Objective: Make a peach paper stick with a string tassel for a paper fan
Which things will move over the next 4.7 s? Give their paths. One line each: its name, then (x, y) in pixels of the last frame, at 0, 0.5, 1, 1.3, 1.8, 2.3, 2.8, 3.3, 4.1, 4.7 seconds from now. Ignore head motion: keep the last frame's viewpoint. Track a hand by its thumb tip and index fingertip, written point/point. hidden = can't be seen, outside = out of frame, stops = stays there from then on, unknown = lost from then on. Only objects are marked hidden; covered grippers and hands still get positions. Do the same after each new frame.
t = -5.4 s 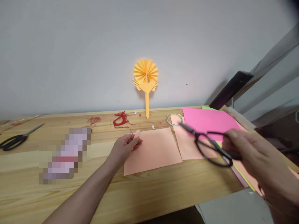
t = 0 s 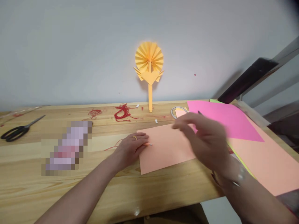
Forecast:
folded peach paper tassel with red string: (145, 144) (137, 136) (144, 143) (144, 142) (148, 135) (149, 148) (147, 146) (148, 147) (148, 149) (147, 147)
left hand: (146, 145)/(150, 143) (139, 136)/(142, 133) (146, 143)/(149, 140) (149, 143)/(151, 141) (152, 138)/(154, 140) (152, 141)/(156, 146) (151, 138)/(155, 143) (145, 138)/(147, 135) (147, 137)/(147, 138) (146, 140)/(149, 138)
right hand: (173, 128)/(167, 124) (159, 164)/(155, 136) (153, 140)/(151, 136) (151, 138)/(155, 145) (151, 130)/(157, 139) (152, 132)/(156, 139) (153, 135)/(152, 137) (152, 135)/(155, 138) (150, 136)/(153, 141) (152, 134)/(156, 140)

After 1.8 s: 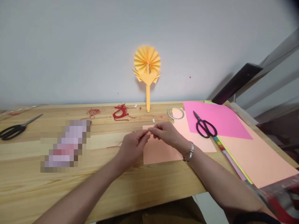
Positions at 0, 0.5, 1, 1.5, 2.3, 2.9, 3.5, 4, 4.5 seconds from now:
folded peach paper tassel with red string: (145, 133) (146, 144) (145, 142) (146, 144) (145, 146) (145, 143) (145, 142) (143, 143) (141, 144)
left hand: (149, 135)/(151, 138) (150, 138)/(153, 143) (148, 135)/(152, 140) (143, 135)/(144, 133) (144, 134)/(145, 136) (144, 137)/(146, 135) (149, 137)/(148, 134) (147, 137)/(149, 137) (145, 138)/(148, 136)
right hand: (148, 128)/(154, 137) (149, 129)/(153, 136) (150, 132)/(149, 134) (149, 132)/(152, 136) (147, 134)/(151, 138) (149, 131)/(153, 137) (149, 131)/(149, 137) (152, 130)/(148, 127) (149, 133)/(149, 133)

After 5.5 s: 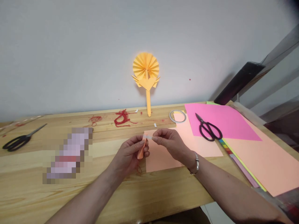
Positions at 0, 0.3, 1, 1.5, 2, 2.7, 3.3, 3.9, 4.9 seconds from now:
folded peach paper tassel with red string: (142, 149) (141, 149) (146, 145) (146, 147) (149, 149) (148, 148) (140, 140) stops
small white tape backing strip: (149, 137) (149, 138) (153, 137) (154, 137) (156, 140) (155, 140) (149, 140) (149, 141) hidden
left hand: (146, 141)/(147, 139) (147, 141)/(147, 139) (152, 145)/(151, 143) (153, 147)/(153, 145) (154, 151)/(156, 149) (151, 148)/(154, 147) (142, 141)/(144, 138) (145, 143)/(146, 137) (145, 140)/(147, 141)
right hand: (152, 138)/(156, 141) (152, 139)/(155, 142) (156, 134)/(159, 138) (158, 131)/(162, 137) (156, 133)/(160, 139) (156, 134)/(160, 139) (152, 140)/(154, 146) (148, 142)/(154, 149) (170, 119)/(165, 117)

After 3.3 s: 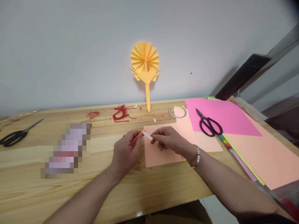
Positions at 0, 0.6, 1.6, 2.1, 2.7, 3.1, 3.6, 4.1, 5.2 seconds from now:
folded peach paper tassel with red string: (139, 136) (140, 136) (139, 135) (143, 138) (145, 139) (145, 139) (146, 138) (147, 139) (141, 135)
left hand: (141, 137)/(143, 133) (143, 138)/(145, 132) (144, 135)/(146, 136) (146, 139)/(148, 135) (147, 140)/(150, 136) (149, 140)/(152, 138) (150, 138)/(150, 141) (149, 138)/(150, 141) (143, 136)/(144, 135)
right hand: (151, 135)/(153, 141) (147, 137)/(153, 144) (169, 114)/(164, 112) (155, 125)/(160, 134) (149, 139)/(155, 138) (149, 138)/(154, 138) (152, 137)/(153, 137) (154, 137)/(154, 140) (159, 140)/(160, 137)

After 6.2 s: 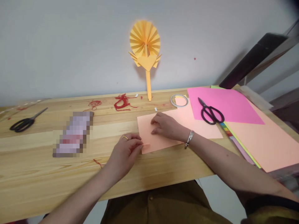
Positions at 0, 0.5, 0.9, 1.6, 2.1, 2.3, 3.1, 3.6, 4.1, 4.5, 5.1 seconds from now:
cut peach paper sheet: (161, 131) (162, 130) (159, 130) (164, 127) (162, 122) stops
folded peach paper tassel with red string: (143, 147) (142, 146) (136, 139) (140, 143) (140, 139) stops
left hand: (142, 144)/(143, 147) (141, 143)/(143, 147) (132, 137)/(134, 139) (139, 142)/(142, 141) (137, 139)/(140, 139) (137, 138)/(140, 137) (138, 136)/(139, 137) stops
right hand: (152, 131)/(152, 124) (156, 135)/(151, 129) (157, 140)/(159, 123) (171, 115)/(174, 114) (167, 116)/(162, 107) (157, 136)/(150, 130) (151, 132)/(151, 137) stops

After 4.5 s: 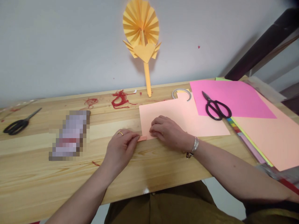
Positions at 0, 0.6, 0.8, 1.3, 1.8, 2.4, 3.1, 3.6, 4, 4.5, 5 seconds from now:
folded peach paper tassel with red string: (141, 138) (141, 138) (142, 138) (142, 138) (143, 138) (144, 138) (145, 139) (145, 138) (146, 140) (145, 139) (138, 144)
left hand: (138, 137)/(140, 138) (140, 136)/(141, 137) (140, 136)/(141, 137) (139, 136)/(140, 137) (140, 136)/(141, 136) (138, 140)/(143, 139) (142, 140)/(142, 140) (141, 139)/(144, 141) (140, 140)/(145, 142) (143, 138)/(145, 143) (136, 134)/(140, 134)
right hand: (152, 132)/(152, 135) (152, 132)/(152, 135) (153, 132)/(152, 135) (152, 131)/(152, 135) (152, 132)/(152, 135) (152, 133)/(151, 136) (152, 137)/(156, 141) (152, 137)/(154, 140) (152, 138)/(154, 140) (150, 138)/(151, 140) (151, 139)/(150, 141)

